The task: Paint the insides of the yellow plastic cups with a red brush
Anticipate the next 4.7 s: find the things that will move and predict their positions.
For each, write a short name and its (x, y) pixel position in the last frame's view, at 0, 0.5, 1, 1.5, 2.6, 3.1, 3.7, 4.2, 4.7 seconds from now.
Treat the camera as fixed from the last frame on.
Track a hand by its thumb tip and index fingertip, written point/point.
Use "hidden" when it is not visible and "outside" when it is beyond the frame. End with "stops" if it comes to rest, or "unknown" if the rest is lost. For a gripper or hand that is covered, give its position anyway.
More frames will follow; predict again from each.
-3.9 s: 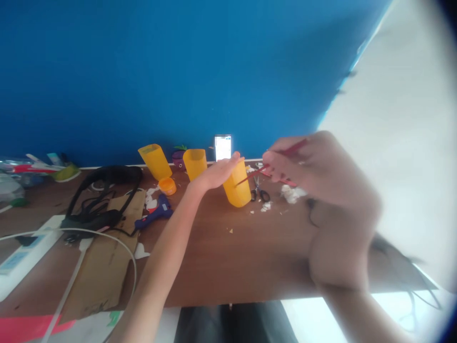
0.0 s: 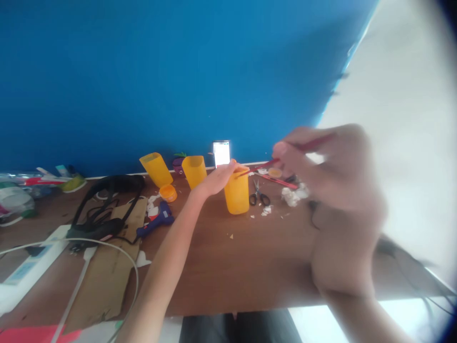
yellow plastic cup: (236, 191) (236, 196) (239, 197) (236, 191) (224, 177) stops
yellow plastic cup: (194, 171) (194, 171) (194, 171) (194, 171) (197, 176) (185, 165) (169, 151) (176, 156) (165, 149)
red paintbrush: hidden (284, 164) (276, 182) (269, 179) (269, 165) (262, 164) (249, 162) (238, 161) (225, 164)
left hand: (237, 161)/(250, 172) (240, 164)/(251, 174) (248, 170)/(252, 175) (248, 174)/(250, 177) (205, 170)/(193, 150) (192, 163)/(173, 138) (151, 152)/(132, 116) (160, 156)/(145, 120) (145, 147)/(136, 130)

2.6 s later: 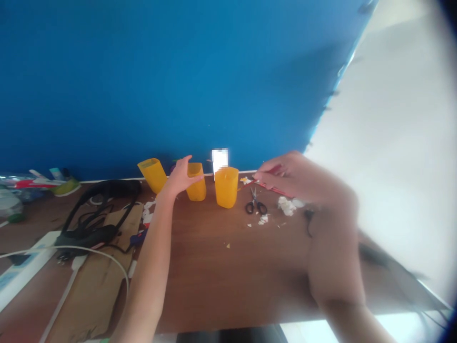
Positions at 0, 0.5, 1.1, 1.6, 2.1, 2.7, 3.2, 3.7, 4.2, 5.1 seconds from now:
yellow plastic cup: (226, 187) (226, 187) (226, 187) (226, 187) (226, 187) (226, 187) (183, 184) (185, 183) (182, 185) (176, 183)
yellow plastic cup: (196, 182) (184, 171) (170, 157) (176, 163) (165, 155) (206, 200) (205, 208) stops
red paintbrush: (267, 174) (260, 174) (248, 171) (237, 169) (224, 172) (240, 161) (246, 159) (247, 157) (245, 160) (247, 155)
left hand: (204, 176)/(192, 156) (191, 170)/(173, 144) (152, 159)/(134, 123) (160, 162)/(147, 127) (145, 153)/(137, 135) (200, 200)/(204, 165) (175, 174)/(169, 171) (177, 174)/(176, 175) (185, 168)/(185, 167) (155, 165)/(158, 155)
right hand: (258, 176)/(261, 188) (254, 175)/(255, 184) (243, 170)/(246, 179) (234, 166)/(237, 176) (226, 165)/(229, 176) (243, 152)/(242, 162) (249, 148)/(249, 159) (248, 148)/(249, 159) (245, 153)/(246, 161) (253, 145)/(251, 153)

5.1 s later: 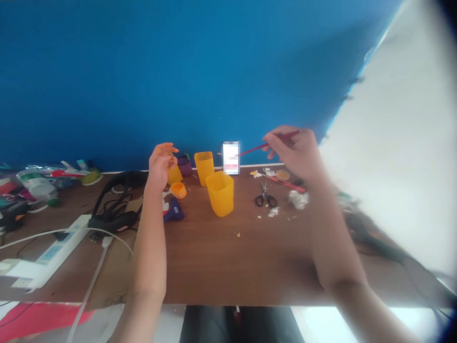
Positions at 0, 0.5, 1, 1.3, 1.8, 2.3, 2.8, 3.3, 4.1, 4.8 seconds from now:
red paintbrush: (261, 147) (237, 162) (234, 163) (245, 158) (228, 148) (225, 150) (222, 155) (214, 168) (237, 154) (230, 159)
left hand: (171, 157)/(173, 147) (163, 157)/(161, 143) (152, 141)/(171, 143) (160, 142)/(178, 141) (159, 144)/(181, 139) (167, 144)/(186, 145) (165, 146)/(183, 150) (154, 151)/(179, 149) (157, 157)/(178, 152) (154, 136)/(164, 141)
right hand: (268, 137)/(264, 145) (241, 156)/(241, 152) (237, 157)/(237, 153) (249, 153)/(242, 157) (212, 181)/(208, 183) (203, 189)/(205, 189) (202, 191)/(204, 192) (198, 196)/(199, 199) (250, 149)/(240, 164) (249, 149)/(232, 164)

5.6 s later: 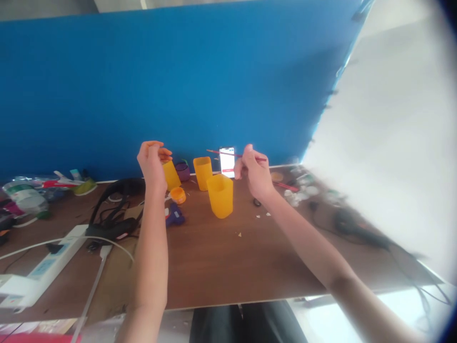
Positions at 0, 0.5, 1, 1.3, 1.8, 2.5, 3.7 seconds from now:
yellow plastic cup: (221, 196) (221, 196) (223, 197) (218, 194) (222, 192) (227, 189) (232, 191)
red paintbrush: (236, 155) (246, 141) (263, 132) (264, 131) (262, 132) (261, 133) (265, 129)
left hand: (159, 140)/(163, 147) (221, 191)/(222, 168) (224, 202)/(227, 168) (214, 195)/(215, 164) unknown
right hand: (250, 147)/(244, 171) (277, 131)/(261, 143) (310, 120)/(280, 135) (312, 118)/(285, 134) (311, 120)/(284, 135) (303, 123)/(284, 136) (299, 124)/(290, 132)

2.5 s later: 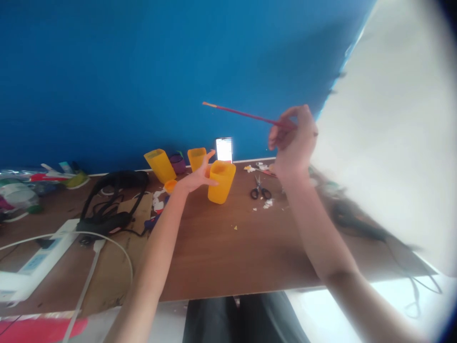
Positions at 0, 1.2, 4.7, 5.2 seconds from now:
red paintbrush: (258, 118) (263, 115) (196, 192) (196, 193)
left hand: (218, 184)/(214, 151) (221, 190)/(224, 154) unknown
right hand: (306, 106)/(285, 122) (302, 108)/(291, 117) (201, 192)/(197, 196) (201, 191)/(197, 195)

